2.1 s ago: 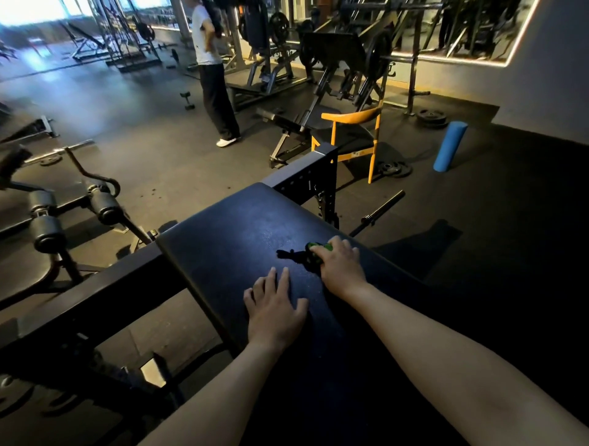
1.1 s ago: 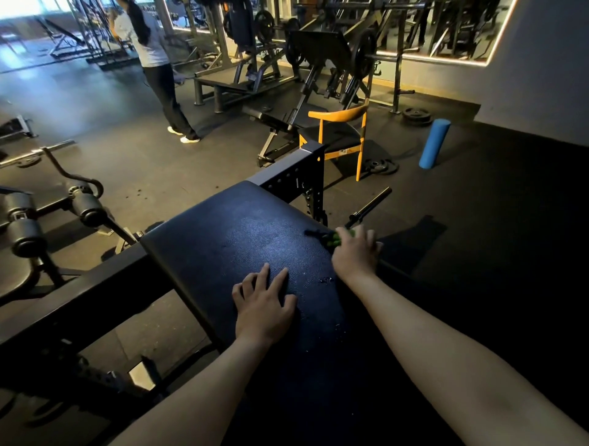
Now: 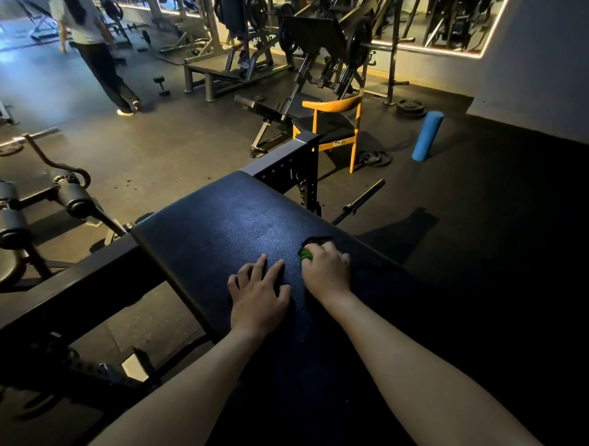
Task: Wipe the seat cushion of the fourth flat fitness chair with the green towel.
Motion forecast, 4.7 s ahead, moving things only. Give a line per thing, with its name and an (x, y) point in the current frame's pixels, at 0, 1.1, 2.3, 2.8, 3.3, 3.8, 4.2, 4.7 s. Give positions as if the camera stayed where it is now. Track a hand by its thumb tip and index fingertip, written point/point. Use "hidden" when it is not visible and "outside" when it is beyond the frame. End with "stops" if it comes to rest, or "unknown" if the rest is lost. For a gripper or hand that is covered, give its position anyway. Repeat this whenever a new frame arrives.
green towel with black trim: (309, 250) (363, 244) (308, 268) (307, 272) (291, 277) (292, 262) (252, 296) (235, 275)
left hand: (285, 285)/(279, 259) (294, 291)/(287, 265) (308, 300)/(293, 265) (271, 317)/(253, 279) (257, 331)/(246, 289) (247, 334)/(211, 297) (245, 334)/(207, 300) (232, 335)/(192, 302)
right hand: (309, 257)/(308, 248) (372, 254)/(373, 239) (315, 272)/(309, 260) (313, 282)/(311, 272) (297, 284)/(299, 269) (296, 275)/(298, 253) (257, 309)/(258, 293) (237, 284)/(235, 270)

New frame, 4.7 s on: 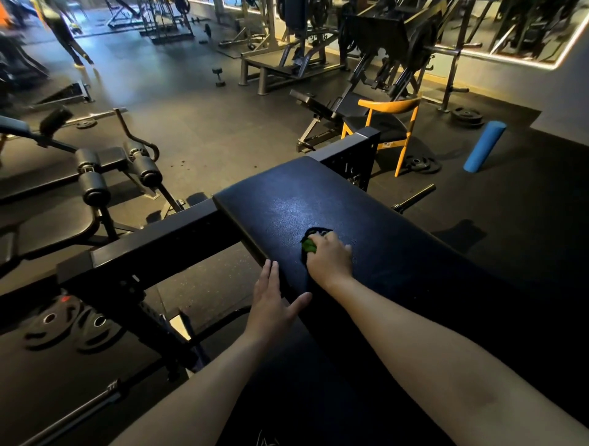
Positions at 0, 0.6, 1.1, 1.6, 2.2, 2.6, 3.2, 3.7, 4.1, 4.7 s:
green towel with black trim: (310, 244) (322, 255) (298, 247) (282, 262) (272, 269) (264, 258) (265, 271) (293, 296) (289, 312) (304, 326)
left hand: (308, 293)/(272, 261) (308, 295)/(272, 263) (301, 303)/(269, 266) (284, 294)/(256, 261) (279, 284)/(270, 258) (270, 269)/(264, 253) (267, 285)/(264, 266) (290, 319)/(297, 300) (293, 330)/(289, 303) (302, 344)/(306, 318)
right hand: (313, 251)/(309, 240) (326, 265)/(324, 253) (305, 253)/(301, 236) (289, 275)/(277, 272) (282, 274)/(283, 264) (291, 276)/(289, 266) (298, 283)/(292, 274) (311, 297)/(301, 286) (328, 319)/(320, 310) (333, 324)/(324, 307)

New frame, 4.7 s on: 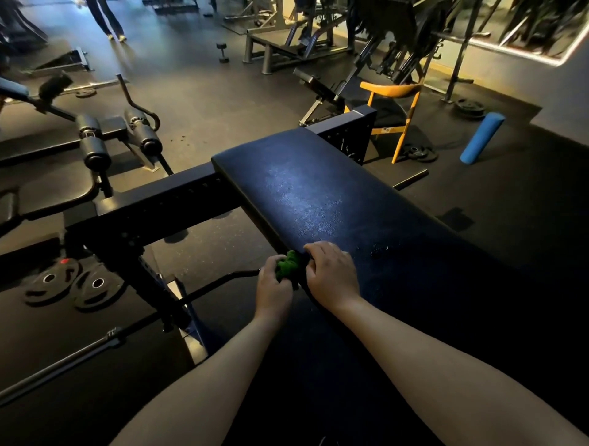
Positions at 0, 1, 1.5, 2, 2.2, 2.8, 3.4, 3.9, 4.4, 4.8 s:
green towel with black trim: (288, 266) (288, 253) (285, 262) (308, 284) (293, 252) (300, 252) (305, 245) (356, 219) (345, 224) (389, 208)
left hand: (285, 281)/(290, 259) (282, 275)/(287, 253) (283, 280)/(285, 256) (308, 300)/(317, 286) (294, 272)/(292, 249) (303, 264)/(296, 233) (302, 261)/(291, 234) (324, 257)/(307, 238) (340, 255)/(325, 228) (342, 255)/(338, 233)
right hand: (312, 263)/(307, 251) (314, 261)/(308, 257) (318, 260)/(308, 251) (316, 257)/(308, 250) (319, 255)/(312, 249) (312, 249)/(307, 236) (309, 262)/(294, 251) (373, 226)/(357, 218) (349, 236)/(335, 231) (402, 220)/(388, 209)

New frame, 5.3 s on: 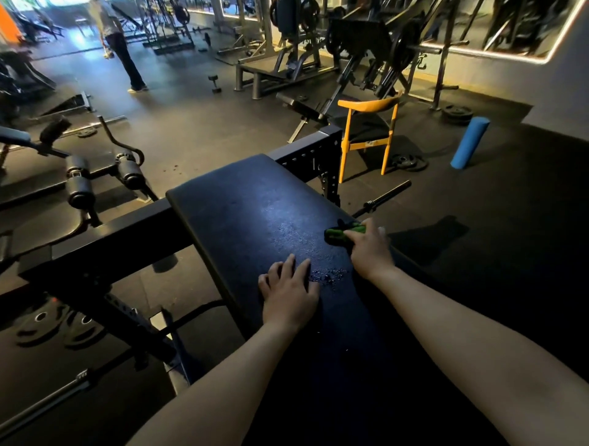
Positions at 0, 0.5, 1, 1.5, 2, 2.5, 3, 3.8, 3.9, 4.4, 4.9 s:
green towel with black trim: (342, 235) (339, 240) (383, 241) (373, 232) (340, 253) (374, 243) (373, 232) (316, 265) (347, 249) (281, 286) (282, 266)
left hand: (313, 279)/(307, 255) (316, 280)/(309, 256) (316, 281)/(311, 257) (319, 287)/(315, 260) (320, 288)/(316, 260) (321, 287)/(317, 262) (320, 288)/(316, 261) (287, 310)/(277, 282) (288, 309)/(278, 283) (270, 315)/(253, 278) (262, 315)/(242, 281)
right hand: (356, 241)/(345, 233) (337, 253)/(328, 243) (384, 251)/(376, 240) (384, 247)/(377, 228) (336, 266)/(328, 257) (381, 257)/(384, 249) (383, 247)/(381, 232) (325, 272)/(317, 258) (353, 263)/(349, 247) (280, 292)/(273, 286) (280, 272)/(279, 266)

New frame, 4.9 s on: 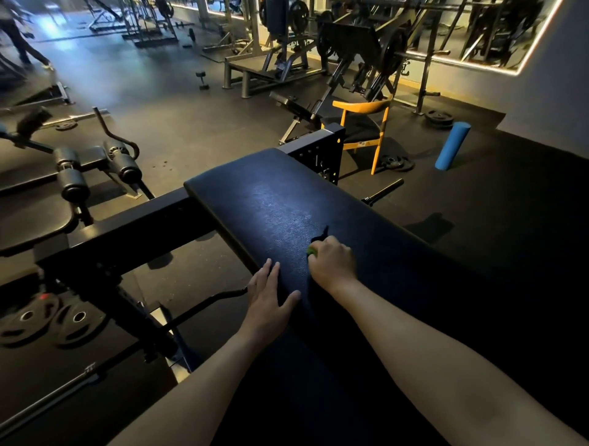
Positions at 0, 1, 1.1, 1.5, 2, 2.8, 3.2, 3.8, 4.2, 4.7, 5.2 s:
green towel with black trim: (314, 247) (259, 255) (263, 264) (262, 262) (265, 283) (263, 270) (238, 266) (261, 281) (243, 284) (264, 288) (282, 320)
left hand: (301, 291)/(276, 262) (291, 298)/(257, 261) (287, 301)/(251, 261) (283, 304)/(250, 260) (276, 287)/(276, 272) (266, 282)/(261, 266) (240, 279)/(235, 258) (258, 289)/(266, 277) (242, 294)/(243, 275) (264, 300)/(265, 287) (277, 337)/(281, 312)
right hand: (313, 252)/(310, 249) (269, 262)/(255, 262) (273, 271)/(259, 272) (272, 266)/(259, 259) (264, 289)/(260, 274) (285, 285)/(283, 276) (283, 287)/(281, 279) (282, 287)/(279, 279) (286, 286)/(279, 279) (292, 284)/(280, 280) (317, 314)/(306, 298)

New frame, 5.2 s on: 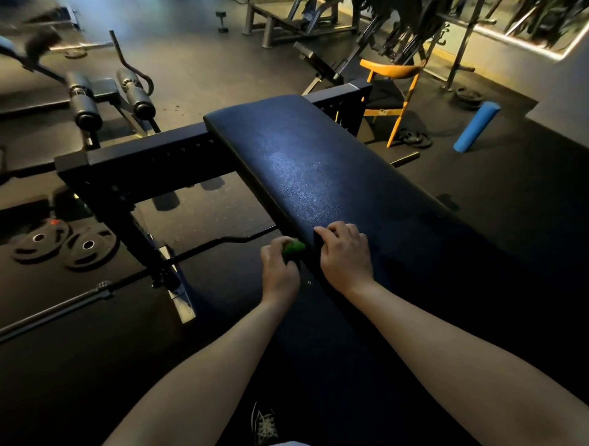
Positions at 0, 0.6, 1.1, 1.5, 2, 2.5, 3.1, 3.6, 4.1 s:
green towel with black trim: (294, 249) (313, 257) (296, 255) (320, 267) (322, 266) (336, 292) (352, 220) (304, 235) (325, 202)
left hand: (287, 263)/(293, 242) (309, 275)/(310, 260) (298, 270)/(292, 248) (316, 286)/(315, 272) (316, 280)/(317, 260) (341, 302)/(342, 275) (337, 259)/(296, 238) (332, 265)/(298, 246) (337, 260)/(295, 239)
right hand: (327, 247)/(318, 233) (339, 254)/(326, 249) (346, 269)/(334, 262) (347, 270)/(335, 262) (357, 277)/(343, 264) (345, 277)/(336, 259) (347, 224)/(349, 209) (309, 242)/(290, 229) (332, 207)/(321, 195)

